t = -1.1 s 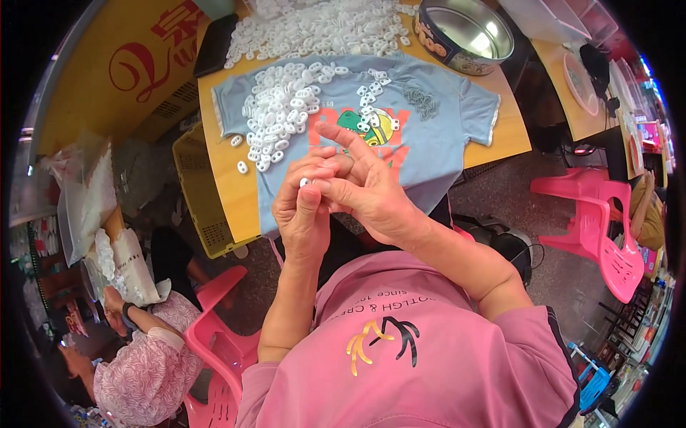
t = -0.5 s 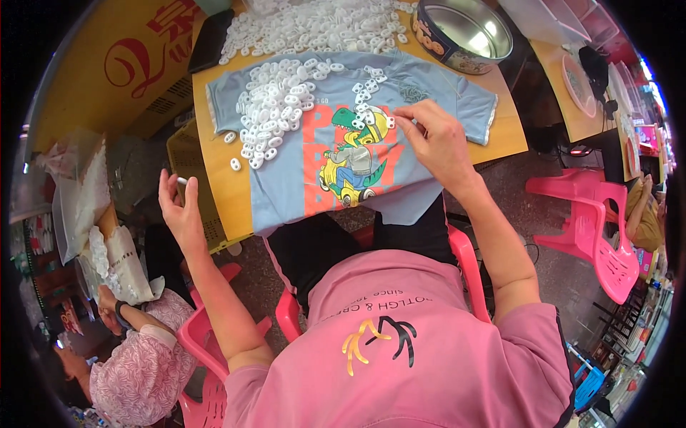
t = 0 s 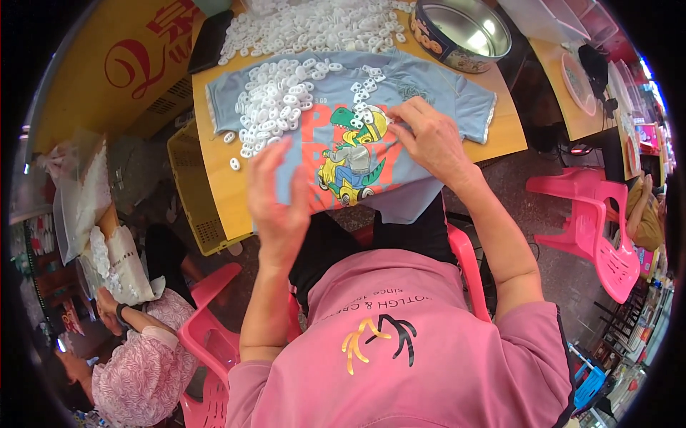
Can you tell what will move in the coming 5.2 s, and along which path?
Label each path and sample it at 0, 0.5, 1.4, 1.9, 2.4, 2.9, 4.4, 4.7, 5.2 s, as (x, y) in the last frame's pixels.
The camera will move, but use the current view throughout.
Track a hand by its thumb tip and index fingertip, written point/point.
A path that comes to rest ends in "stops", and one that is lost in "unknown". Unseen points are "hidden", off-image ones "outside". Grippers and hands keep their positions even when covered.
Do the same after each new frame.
small white plastic cord lock insert: (390, 121) (385, 131) (373, 153) (361, 152) (357, 147) (361, 143) (348, 150) (348, 155) (349, 146)
small metal spring: hidden hidden hidden hidden hidden (372, 142) (356, 149) (356, 154) hidden
left hand: (303, 168)/(288, 141) (369, 158)/(370, 146) (369, 154)/(371, 151) (357, 154)/(358, 151) (351, 146)/(354, 146) (359, 146)/(360, 145) (345, 152)/(346, 149) (346, 156)/(348, 153) (351, 149)/(351, 145)
right hand: (395, 127)/(394, 117) (394, 129)/(396, 125) (393, 140)/(394, 135) (396, 99)/(395, 94) (398, 107)/(385, 91) (382, 137)/(373, 136) (364, 144)/(362, 146) (368, 151)/(369, 143) (361, 144)/(364, 144)

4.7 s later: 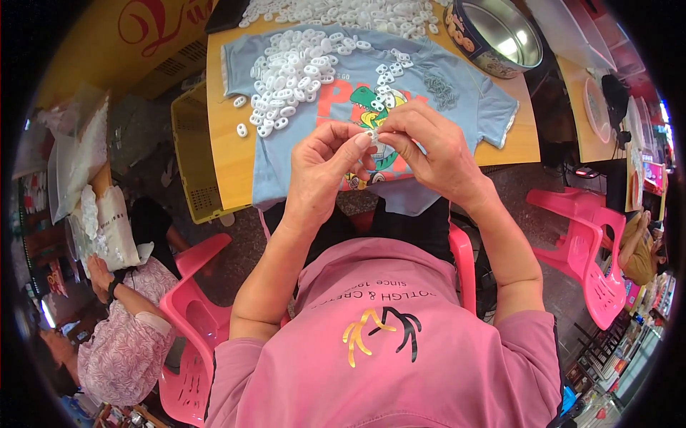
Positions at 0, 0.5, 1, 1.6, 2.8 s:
small white plastic cord lock insert: (370, 135) (373, 125) (374, 133) (242, 160) (327, 117)
white oval plastic cord lock shell: hidden hidden hidden (256, 131) (341, 103)
left hand: (364, 136)/(366, 133) (372, 129)/(371, 126) (370, 135)/(371, 135) (240, 166)/(242, 162) (324, 123)/(326, 120)
right hand: (389, 135)/(392, 127) (383, 127)/(385, 127) (385, 133)/(386, 134) (263, 130)/(266, 122) (359, 102)/(347, 100)

